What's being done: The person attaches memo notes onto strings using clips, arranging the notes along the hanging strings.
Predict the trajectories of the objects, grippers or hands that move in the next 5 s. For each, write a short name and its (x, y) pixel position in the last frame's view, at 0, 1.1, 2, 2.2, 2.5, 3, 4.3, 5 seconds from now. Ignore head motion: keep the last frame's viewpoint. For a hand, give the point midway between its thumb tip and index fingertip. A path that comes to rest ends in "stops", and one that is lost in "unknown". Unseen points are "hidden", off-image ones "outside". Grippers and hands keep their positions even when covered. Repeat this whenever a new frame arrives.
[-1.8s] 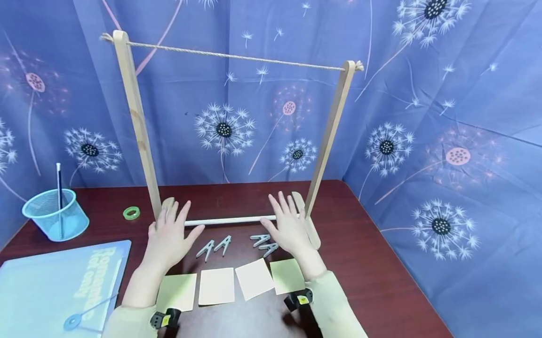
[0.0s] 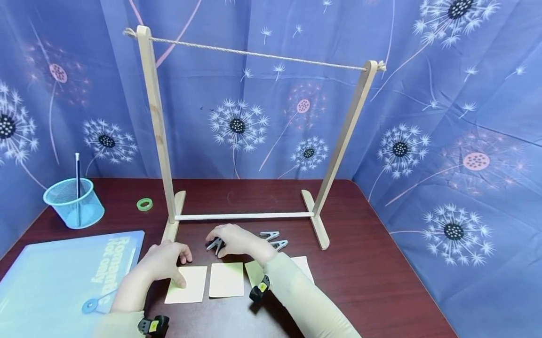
yellow memo note: (187, 284) (187, 285) (189, 254) (191, 236) (194, 207) (195, 159) (189, 83) (188, 82)
gray plastic clip: (215, 244) (213, 246) (209, 224) (211, 212) (215, 193) (215, 136) (183, 33) (184, 36)
left hand: (190, 276) (188, 279) (192, 240) (191, 223) (186, 197) (188, 142) (172, 58) (172, 56)
right hand: (215, 248) (211, 253) (210, 227) (211, 213) (214, 195) (214, 137) (182, 19) (180, 17)

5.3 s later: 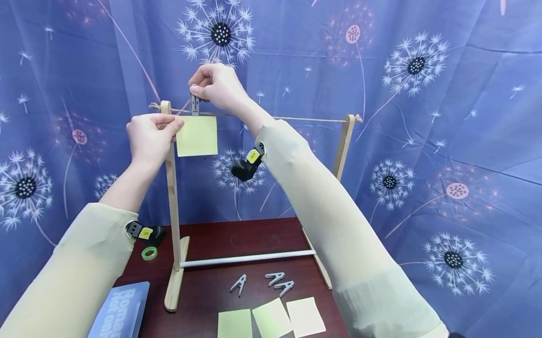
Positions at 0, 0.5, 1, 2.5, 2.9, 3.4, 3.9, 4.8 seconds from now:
left hand: (185, 116) (184, 115) (183, 117) (180, 114) (176, 114) (181, 141) (207, 205) (226, 289)
right hand: (192, 88) (190, 90) (189, 93) (190, 94) (193, 90) (211, 102) (228, 188) (242, 276)

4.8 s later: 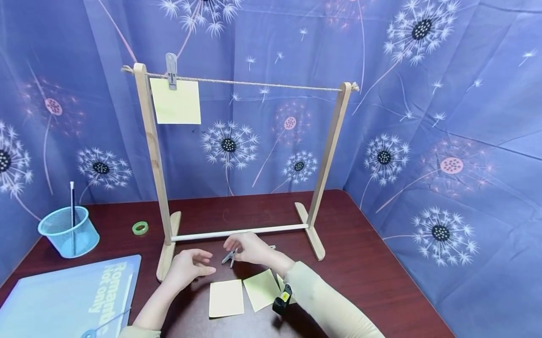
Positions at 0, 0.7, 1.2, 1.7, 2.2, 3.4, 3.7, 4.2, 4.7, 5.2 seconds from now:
yellow memo note: (226, 298) (226, 298) (226, 298) (225, 298) (225, 297) (225, 260) (222, 237) (231, 191) (234, 142) (225, 112)
gray plastic clip: (230, 256) (230, 257) (230, 258) (230, 260) (230, 252) (241, 222) (244, 199) (237, 158) (234, 91) (224, 67)
left hand: (216, 264) (221, 289) (219, 293) (219, 294) (218, 293) (222, 254) (215, 227) (219, 178) (220, 129) (209, 98)
right hand: (232, 252) (231, 261) (230, 264) (228, 268) (227, 258) (242, 220) (245, 199) (240, 152) (235, 84) (224, 57)

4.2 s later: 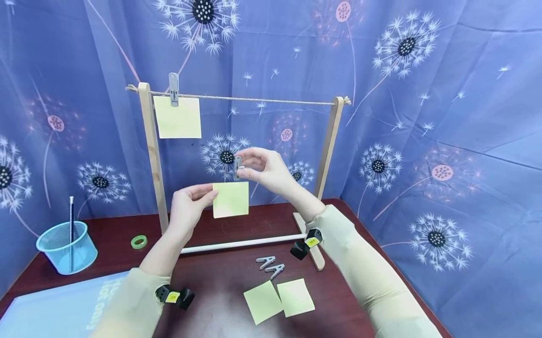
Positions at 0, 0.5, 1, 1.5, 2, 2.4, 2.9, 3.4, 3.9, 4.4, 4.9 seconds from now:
yellow memo note: (230, 200) (233, 153) (224, 126) (221, 125) (221, 123) stops
gray plastic clip: (237, 168) (233, 105) (224, 84) (224, 88) (221, 90) (222, 95) (222, 98) (221, 98) (221, 97) stops
left hand: (219, 188) (220, 141) (210, 111) (207, 110) (207, 109) (206, 107) (208, 108) (207, 108) (207, 107) (206, 106) (200, 114)
right hand: (239, 163) (234, 99) (224, 74) (223, 74) (220, 78) (221, 83) (221, 86) (221, 86) (220, 82) (219, 80) (228, 78)

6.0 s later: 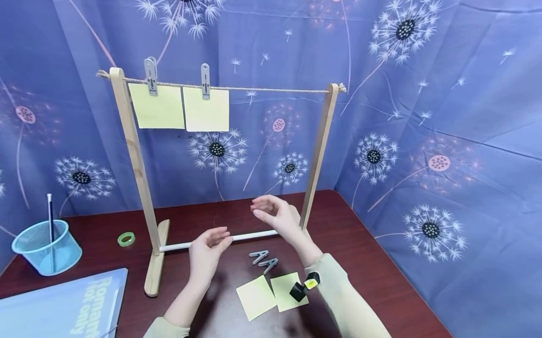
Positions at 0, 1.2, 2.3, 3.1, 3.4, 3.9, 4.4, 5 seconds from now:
yellow memo note: (256, 298) (256, 298) (257, 297) (256, 299) (256, 299) (253, 300) (253, 298) (252, 287)
gray plastic clip: (259, 255) (259, 255) (259, 255) (257, 254) (258, 250) (259, 246) stops
left hand: (232, 232) (250, 285) (251, 295) (250, 296) (250, 296) (247, 297) (248, 289) (247, 281)
right hand: (256, 207) (260, 249) (256, 259) (254, 258) (254, 256) (257, 248) (259, 244) (263, 241)

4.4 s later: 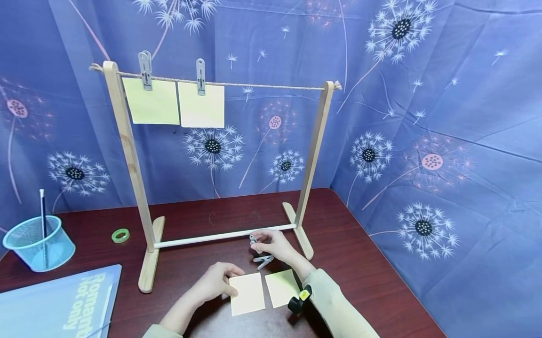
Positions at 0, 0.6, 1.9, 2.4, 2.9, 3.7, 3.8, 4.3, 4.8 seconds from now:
yellow memo note: (247, 294) (246, 283) (248, 215) (253, 180) (248, 136) (246, 114) stops
gray plastic clip: (254, 242) (257, 241) (260, 182) (258, 141) (258, 94) (248, 70) (246, 71) (246, 80) (247, 86)
left hand: (243, 286) (242, 277) (241, 205) (243, 168) (238, 122) (232, 97) stops
right hand: (254, 241) (258, 238) (264, 176) (261, 134) (259, 83) (250, 57) (247, 59) (246, 69) (247, 74)

